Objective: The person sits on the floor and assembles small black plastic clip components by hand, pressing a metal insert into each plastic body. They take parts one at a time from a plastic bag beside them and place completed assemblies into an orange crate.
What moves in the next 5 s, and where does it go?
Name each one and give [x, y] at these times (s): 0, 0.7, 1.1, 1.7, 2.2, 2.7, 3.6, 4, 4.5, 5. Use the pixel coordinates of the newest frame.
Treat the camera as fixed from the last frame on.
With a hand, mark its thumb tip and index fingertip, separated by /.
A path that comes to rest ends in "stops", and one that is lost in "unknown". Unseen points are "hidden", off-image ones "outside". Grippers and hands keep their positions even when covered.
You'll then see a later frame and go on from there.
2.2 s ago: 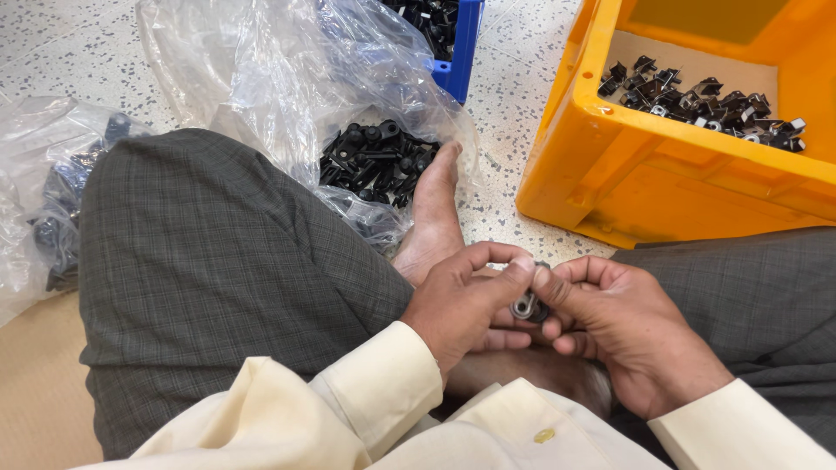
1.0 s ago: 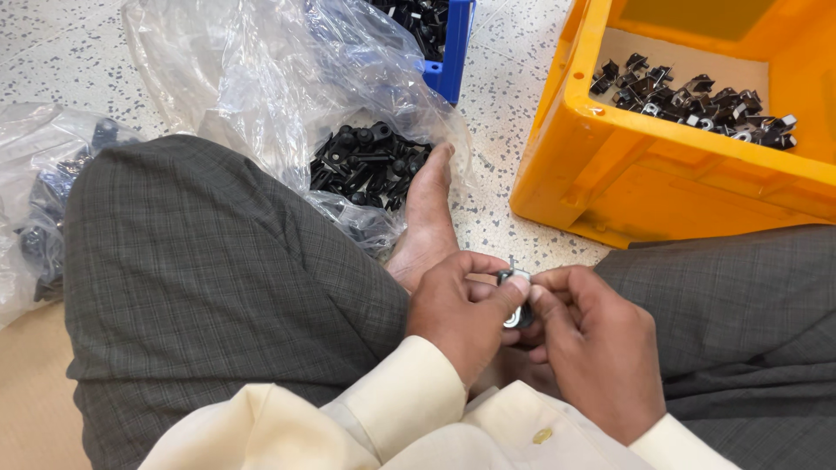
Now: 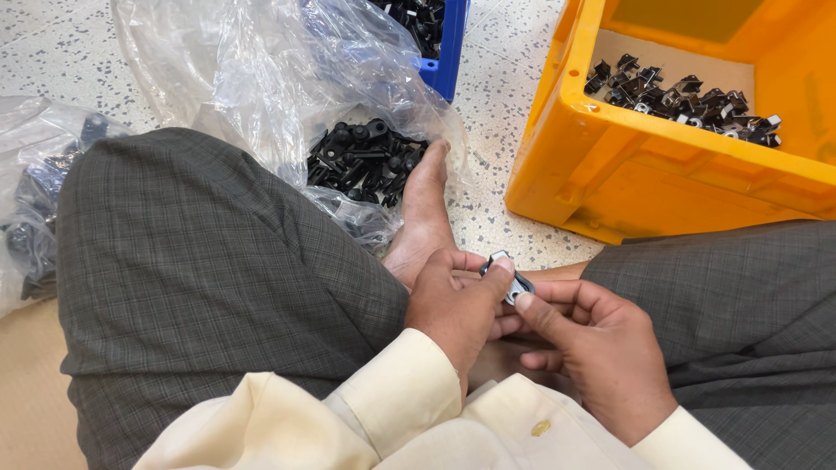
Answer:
black clip assembly with metal insert: [508, 279] [512, 300] [507, 303] [521, 289] stops
left hand: [507, 263]/[489, 262] [509, 285]/[499, 279] [513, 293]/[507, 281] [516, 277]/[507, 270] [507, 279]/[500, 279] [509, 296]/[513, 303] [506, 283]/[513, 298] [505, 287]/[513, 303] [506, 290]/[512, 303] [514, 291]/[508, 297]
right hand: [535, 301]/[525, 298] [541, 292]/[532, 291] [533, 292]/[527, 298] [546, 276]/[542, 291] [535, 304]/[531, 289] [544, 292]/[533, 289] [534, 293]/[538, 275] [521, 304]/[530, 275] [539, 302]/[536, 277] [544, 294]/[543, 272]

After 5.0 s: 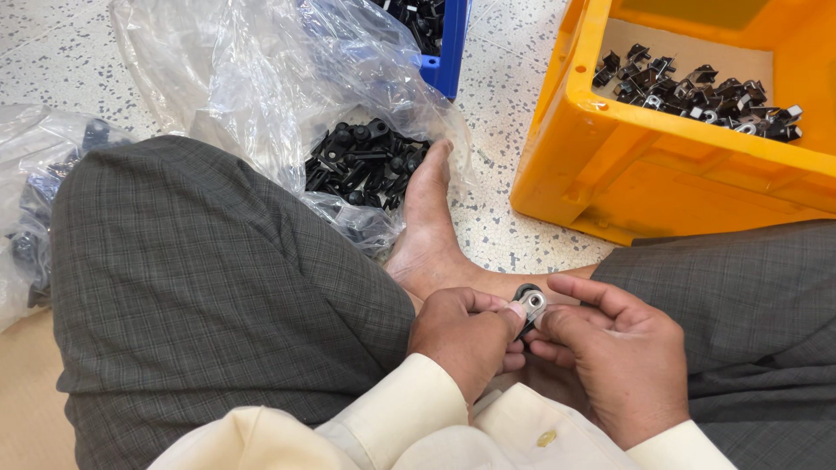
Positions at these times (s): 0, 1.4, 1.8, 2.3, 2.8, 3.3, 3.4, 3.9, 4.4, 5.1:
black clip assembly with metal insert: [526, 309] [523, 315] [536, 309] [509, 308] [511, 301] [497, 310] [494, 309] [480, 297] [490, 289] [504, 289]
left hand: [519, 309]/[513, 314] [511, 312]/[506, 316] [525, 304]/[510, 309] [512, 315]/[495, 306] [517, 309]/[498, 302] [508, 316]/[486, 311] [503, 316]/[480, 314] [478, 299]/[466, 308] [495, 298]/[477, 295] [511, 300]/[499, 296]
right hand: [551, 311]/[550, 287] [553, 314]/[548, 292] [563, 307]/[563, 289] [539, 313]/[539, 303] [540, 285]/[547, 289] [524, 290]/[540, 295] [518, 288]/[534, 296] [518, 289]/[511, 286] [519, 290]/[512, 289] [527, 288]/[530, 273]

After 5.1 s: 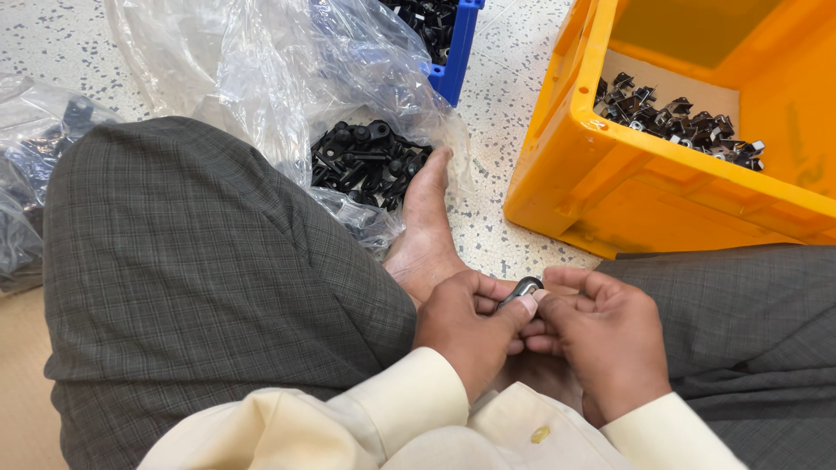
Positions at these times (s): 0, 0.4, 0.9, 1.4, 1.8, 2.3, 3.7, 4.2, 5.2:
black clip assembly with metal insert: [521, 292] [522, 289] [525, 293] [526, 292] [514, 290] [524, 292] [546, 305] [519, 293] [538, 319]
left hand: [530, 302]/[516, 299] [516, 293]/[516, 294] [518, 296]/[517, 295] [518, 297]/[514, 297] [509, 288]/[505, 294] [523, 294]/[516, 296] [545, 297]/[537, 284] [527, 296]/[522, 279] [548, 308]/[543, 292]
right hand: [544, 292]/[545, 278] [560, 294]/[556, 279] [543, 310]/[533, 308] [540, 307]/[532, 315] [542, 316]/[536, 310] [539, 319]/[545, 291] [565, 295]/[571, 299] [539, 307]/[549, 317] [560, 301]/[550, 305]

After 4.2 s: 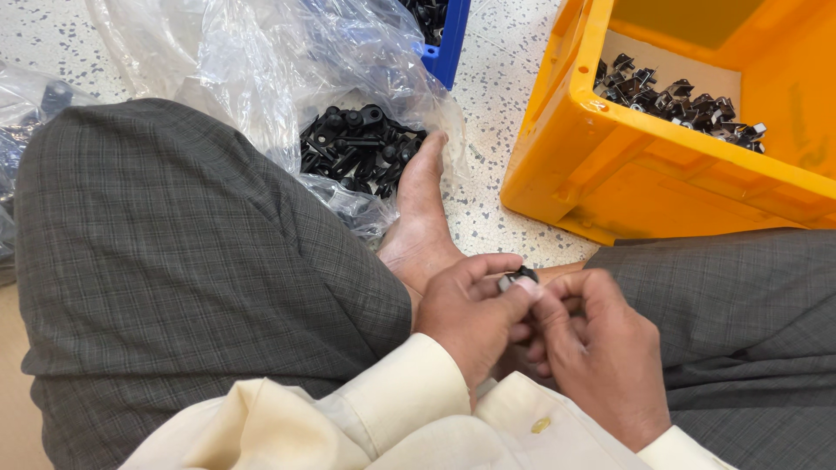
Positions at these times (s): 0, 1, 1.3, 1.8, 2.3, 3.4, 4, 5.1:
black clip assembly with metal insert: [520, 279] [539, 306] [537, 292] [529, 313] [517, 311] [534, 290] [519, 283] [528, 280]
left hand: [528, 283]/[522, 265] [550, 295]/[545, 278] [540, 294]/[533, 277] [531, 300]/[534, 284] [521, 302]/[512, 288] [522, 292]/[510, 265] [511, 299]/[504, 279] [523, 273]/[511, 257]
right hand: [541, 293]/[551, 305] [562, 287]/[552, 292] [557, 282]/[565, 284] [552, 291]/[546, 303] [552, 289]/[555, 303] [557, 305]/[543, 298] [556, 297]/[536, 306] [547, 298]/[536, 298]

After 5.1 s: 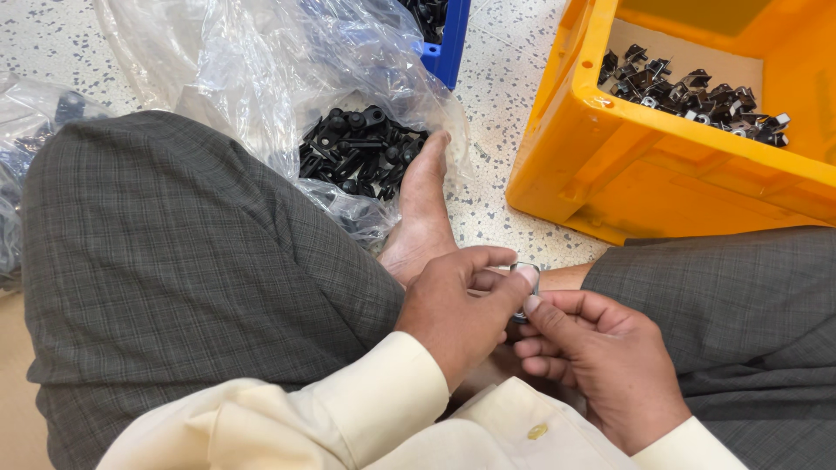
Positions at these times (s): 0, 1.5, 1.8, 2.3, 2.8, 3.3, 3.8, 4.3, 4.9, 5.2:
black clip assembly with metal insert: [525, 287] [525, 293] [531, 286] [519, 282] [525, 278] [517, 275] [511, 275] outside hidden hidden
left hand: [517, 281]/[507, 262] [520, 286]/[492, 289] [523, 286]/[498, 288] [515, 285]/[491, 289] [509, 275]/[495, 289] [506, 275]/[487, 287] [512, 277]/[488, 285] [385, 163]/[383, 155] [361, 135]/[356, 132] [361, 137]/[355, 130]
right hand: [546, 306]/[535, 306] [584, 289]/[566, 290] [559, 293]/[545, 301] [546, 269]/[533, 292] [558, 265]/[535, 299] [545, 284]/[525, 296] [537, 258]/[534, 266] outside [447, 98]/[345, 119] [466, 102]/[363, 129]

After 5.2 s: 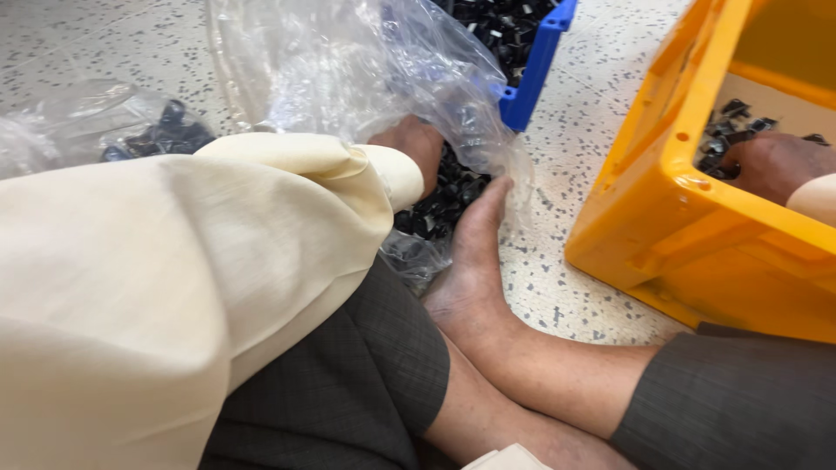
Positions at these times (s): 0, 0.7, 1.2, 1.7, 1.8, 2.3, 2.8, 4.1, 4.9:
black oval plastic clip body: hidden [482, 251] [495, 404] [491, 412] [492, 411] [548, 436] [541, 434] [535, 416] [540, 430]
black and silver metal insert: hidden outside [707, 452] [665, 453] [667, 443] [572, 422] [554, 436] [546, 411] [547, 421]
left hand: [406, 186]/[401, 177] [474, 243]/[470, 227] [493, 394]/[488, 376] [485, 389]/[484, 374] [485, 386]/[486, 375] [529, 398]/[526, 400] [537, 397]/[540, 396] [545, 448]/[532, 395] [543, 460]/[550, 395]
right hand: [520, 190]/[402, 197] outside/[827, 169] outside/[738, 455] outside/[680, 432] [669, 465]/[686, 419] [568, 437]/[592, 410] [548, 452]/[558, 413] [573, 427]/[572, 405] [576, 414]/[570, 435]

